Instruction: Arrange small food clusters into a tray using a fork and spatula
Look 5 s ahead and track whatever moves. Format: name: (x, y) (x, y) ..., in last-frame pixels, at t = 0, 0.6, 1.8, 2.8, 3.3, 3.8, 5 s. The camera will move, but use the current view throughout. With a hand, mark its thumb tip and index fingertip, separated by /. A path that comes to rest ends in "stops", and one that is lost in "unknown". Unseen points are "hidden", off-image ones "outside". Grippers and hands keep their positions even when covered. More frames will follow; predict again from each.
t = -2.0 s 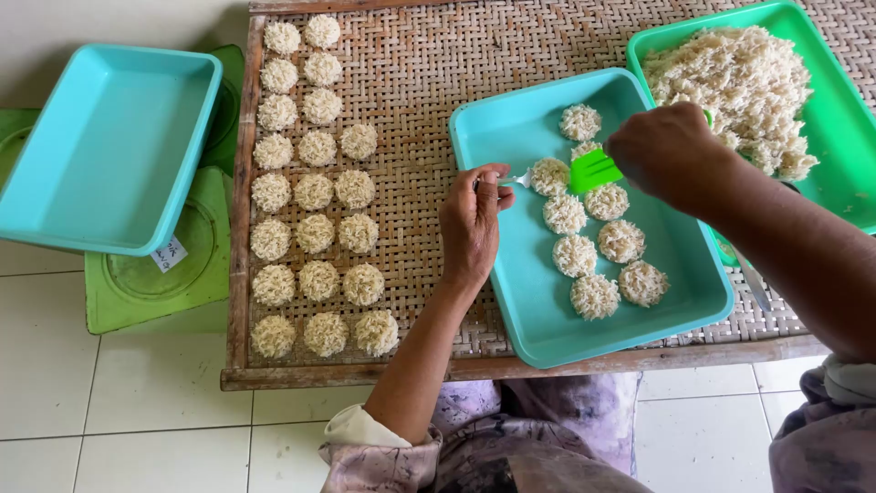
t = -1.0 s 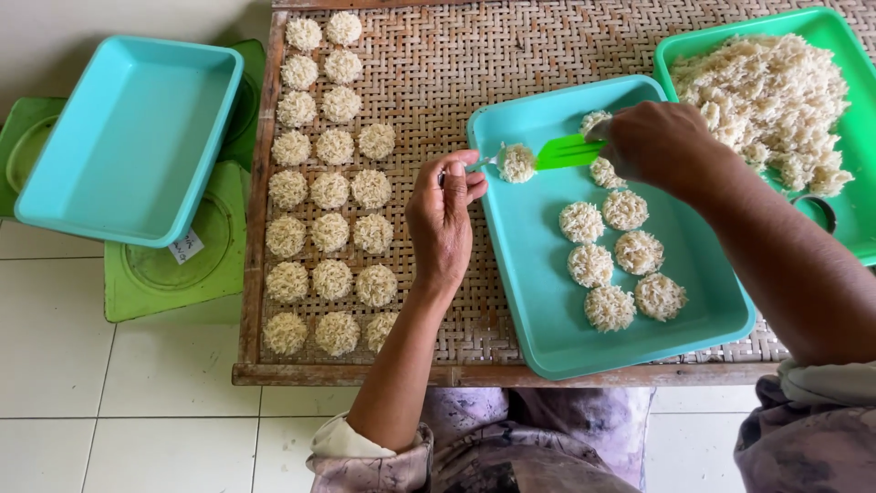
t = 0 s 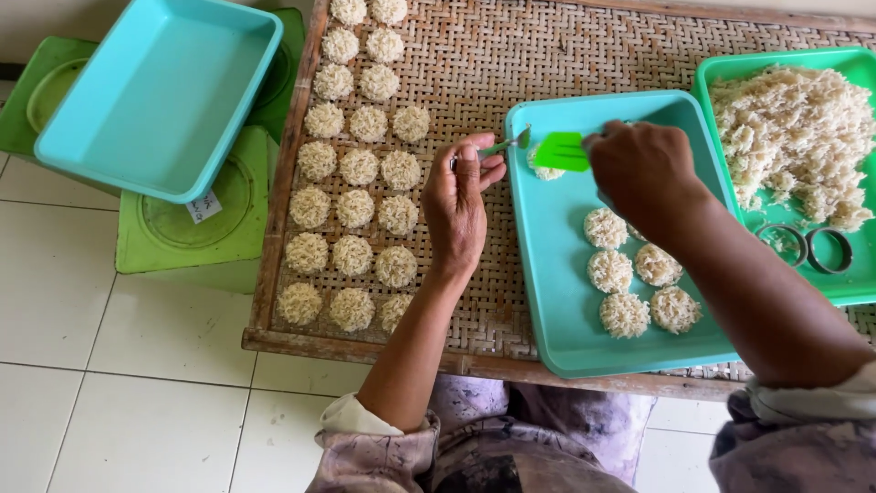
metal fork: (495, 148) (492, 148) (496, 150) (495, 153) (488, 154) (480, 152) (462, 144)
green plastic spatula: (580, 152) (606, 154) (588, 153) (616, 136) (610, 132) (555, 135) (555, 103)
round rice cluster: (545, 164) (548, 148) (554, 153) (549, 143) (542, 142) (538, 152) (533, 139)
left hand: (468, 151)/(486, 139) (469, 155)/(485, 142) (469, 152)/(485, 142) (470, 159)/(484, 147) (461, 155)/(479, 147) (450, 156)/(468, 145) (433, 151)/(453, 138)
right hand: (623, 168)/(609, 152) (643, 154)/(619, 145) (635, 146)/(610, 145) (647, 134)/(654, 144) (640, 143)/(644, 140) (592, 150)/(583, 139) (555, 144)/(559, 141)

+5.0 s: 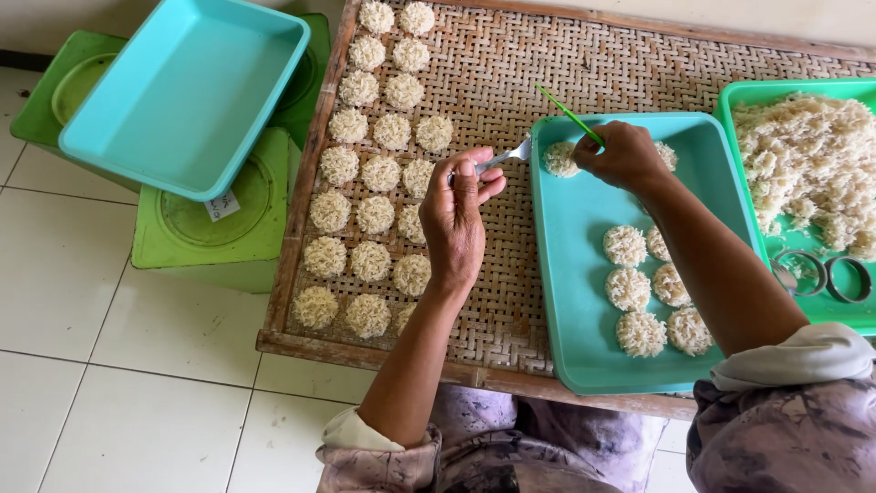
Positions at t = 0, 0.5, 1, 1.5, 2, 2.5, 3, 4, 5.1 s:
metal fork: (494, 160) (501, 160) (509, 165) (509, 166) (507, 165) (487, 162) (408, 129) (417, 64) (331, 64)
green plastic spatula: (580, 123) (601, 133) (634, 158) (636, 153) (577, 151) (661, 156) (604, 170) (470, 94) (449, 56)
round rice cluster: (561, 159) (567, 163) (567, 163) (567, 163) (565, 169) (572, 169) (554, 156) hidden (436, 94)
left hand: (465, 166)/(485, 154) (470, 168)/(489, 159) (485, 176)/(500, 160) (485, 175)/(502, 162) (476, 171)/(495, 160) (462, 175)/(478, 155) (372, 140)/(394, 121) (402, 61)/(415, 50) (295, 70)/(316, 58)
right hand: (578, 163)/(582, 160) (610, 154)/(613, 138) (653, 166)/(643, 146) (659, 158)/(651, 139) (616, 154)/(611, 152) (686, 155)/(673, 147) (615, 181)/(604, 165) (480, 94)/(467, 83) (484, 42)/(461, 50)

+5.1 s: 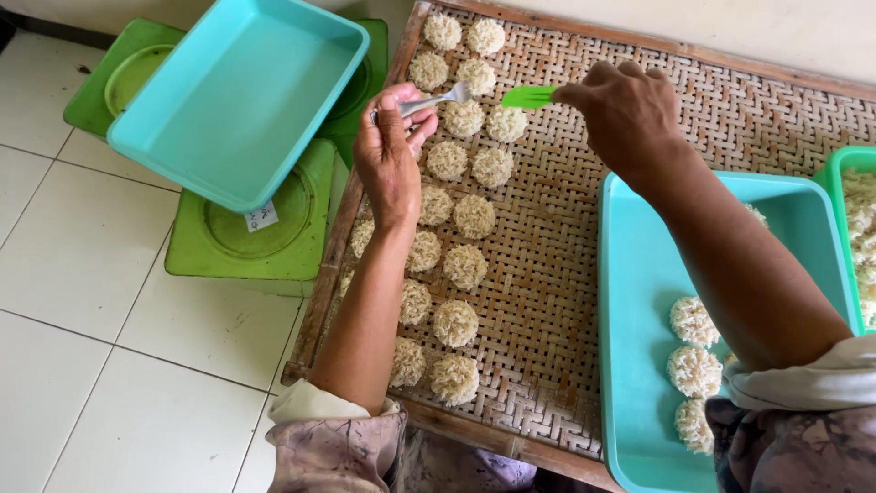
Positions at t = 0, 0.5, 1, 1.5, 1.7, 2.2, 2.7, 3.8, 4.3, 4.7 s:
metal fork: (426, 103) (419, 111) (452, 131) (613, 265) (651, 299) (640, 295) (620, 285) (610, 272) (615, 269) (600, 265)
green plastic spatula: (547, 96) (513, 109) (640, 70) (852, 353) (836, 381) (775, 353) (756, 261) (735, 213) (760, 237) (753, 215)
round rice cluster: (693, 320) (693, 320) (693, 320) (693, 320) (693, 320) (695, 323) (629, 268) (649, 211) (646, 219) (638, 206)
left hand: (388, 107)/(410, 93) (387, 116)/(409, 103) (417, 134)/(436, 120) (576, 264)/(602, 252) (618, 296)/(640, 284) (609, 295)/(628, 284) (587, 286)/(606, 276) (569, 277)/(593, 261) (572, 272)/(597, 258) (558, 269)/(581, 252)
right hand: (591, 88)/(561, 91) (554, 99)/(533, 97) (682, 82)/(665, 64) outside outside/(871, 384) (827, 350)/(844, 360) (812, 264)/(783, 240) (774, 224)/(755, 207) (818, 240)/(791, 227) (793, 213)/(781, 199)

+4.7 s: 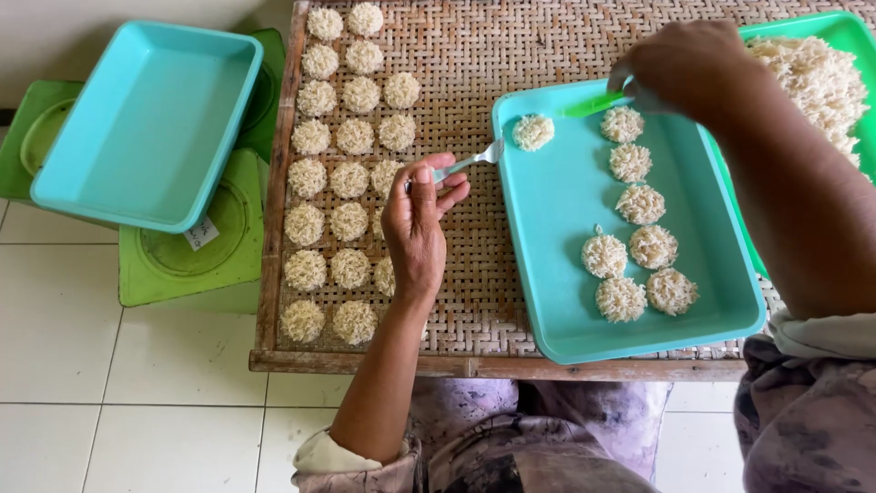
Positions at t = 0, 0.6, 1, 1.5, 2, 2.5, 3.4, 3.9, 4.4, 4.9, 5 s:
metal fork: (460, 166) (450, 166) (460, 166) (478, 170) (476, 161) (467, 160) (474, 158) (483, 157) (456, 148) (312, 85) (282, 54)
green plastic spatula: (605, 101) (603, 86) (582, 109) (578, 164) (629, 138) (591, 109) (619, 116) (623, 126) (613, 165) (565, 118) (537, 77)
round rice cluster: (532, 131) (535, 147) (528, 162) (537, 163) (549, 136) (548, 133) (545, 136) (548, 136) (540, 140) (502, 92) (466, 46)
left hand: (424, 179)/(444, 161) (414, 180)/(436, 163) (423, 178)/(445, 161) (445, 181)/(466, 166) (445, 173)/(465, 155) (436, 169)/(457, 155) (440, 169)/(462, 154) (453, 167)/(472, 151) (423, 161)/(444, 143) (271, 92)/(297, 77) (236, 58)/(260, 42)
right hand: (631, 89)/(623, 81) (640, 82)/(618, 76) (607, 105)/(593, 98) (611, 153)/(591, 155) (655, 141)/(638, 130) (635, 106)/(607, 92) (658, 108)/(633, 93) (652, 128)/(635, 110) (642, 164)/(627, 160) (589, 135)/(575, 115) (566, 95)/(551, 76)

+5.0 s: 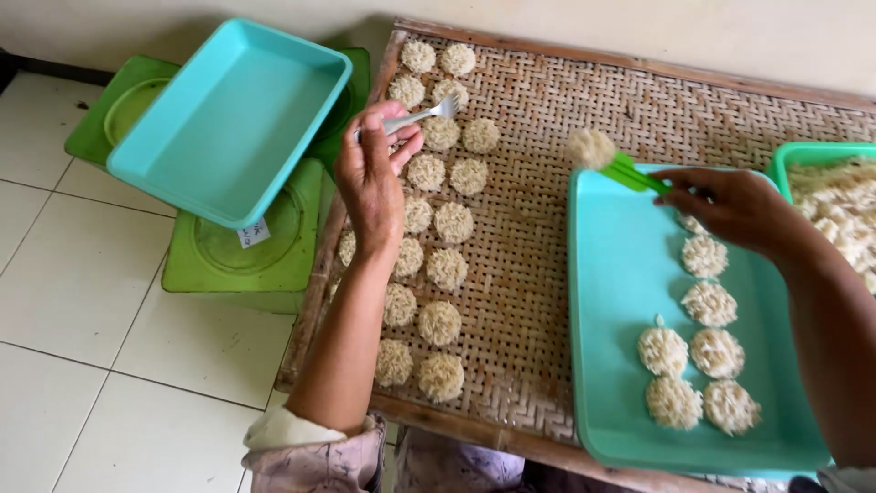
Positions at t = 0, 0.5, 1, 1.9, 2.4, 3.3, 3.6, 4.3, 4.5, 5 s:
metal fork: (411, 119) (486, 91) (492, 99) (500, 98) (599, 209) (611, 306) (604, 301) (596, 293) (583, 283) (567, 267)
green plastic spatula: (643, 179) (544, 120) (547, 115) (595, 94) (806, 385) (753, 396) (731, 379) (684, 328) (692, 253) (731, 258)
round rice cluster: (591, 148) (501, 106) (500, 101) (505, 117) stops
round rice cluster: (662, 351) (662, 351) (662, 351) (662, 351) (662, 351) (665, 369) (664, 364) (634, 299) (650, 220) (636, 236)
left hand: (370, 118)/(393, 104) (466, 83)/(481, 75) (475, 93)/(486, 87) (480, 83)/(495, 83) (547, 208)/(574, 192) (563, 300)/(592, 288) (556, 297)/(582, 284) (552, 290)/(579, 278) (535, 281)/(562, 267) (520, 265)/(547, 253)
right hand: (672, 206)/(657, 181) (556, 120)/(546, 111) (565, 119)/(559, 110) (618, 89)/(613, 81) outside/(856, 405) (802, 396)/(793, 386) (779, 381)/(774, 372) (730, 336)/(708, 323) (739, 259)/(714, 247) (777, 258)/(764, 249)

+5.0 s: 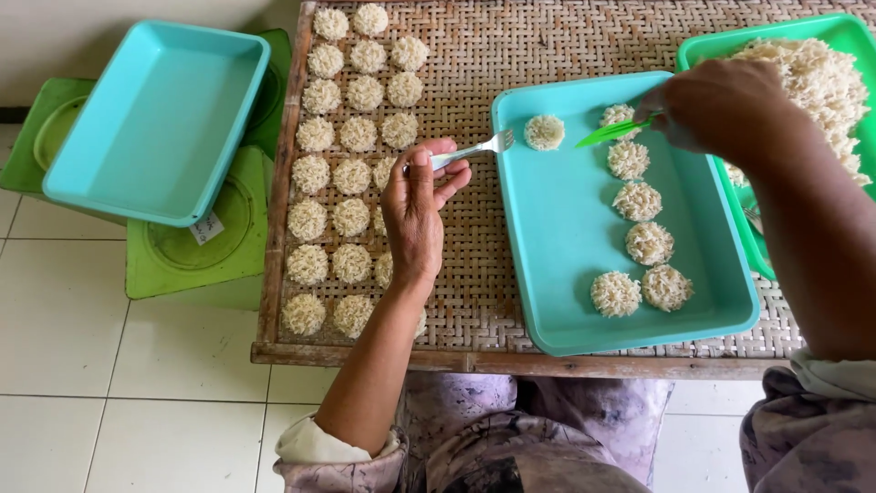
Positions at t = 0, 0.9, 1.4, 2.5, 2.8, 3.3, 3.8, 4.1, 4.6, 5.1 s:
metal fork: (463, 153) (465, 148) (485, 148) (468, 136) (470, 135) (466, 133) (466, 132) (478, 130) (445, 114) outside
green plastic spatula: (623, 129) (563, 112) (577, 124) (612, 110) (600, 104) (549, 101) (602, 83) (634, 159) (567, 149) (477, 10)
round rice cluster: (543, 133) (539, 162) (542, 162) (543, 131) (540, 131) (544, 130) (547, 136) (547, 136) (525, 129) outside
left hand: (419, 158)/(446, 147) (423, 155)/(447, 144) (449, 149)/(471, 140) (432, 137)/(453, 128) (434, 137)/(456, 128) (429, 134)/(450, 126) (432, 131)/(453, 123) (446, 130)/(467, 121) (404, 112)/(427, 103) outside
right hand: (656, 117)/(648, 113) (604, 102)/(575, 89) (609, 118)/(591, 115) (653, 100)/(627, 93) (647, 95)/(625, 85) (588, 78)/(576, 75) (660, 56)/(625, 54) (675, 150)/(662, 149) (591, 156)/(578, 148) (500, 16)/(488, 6)

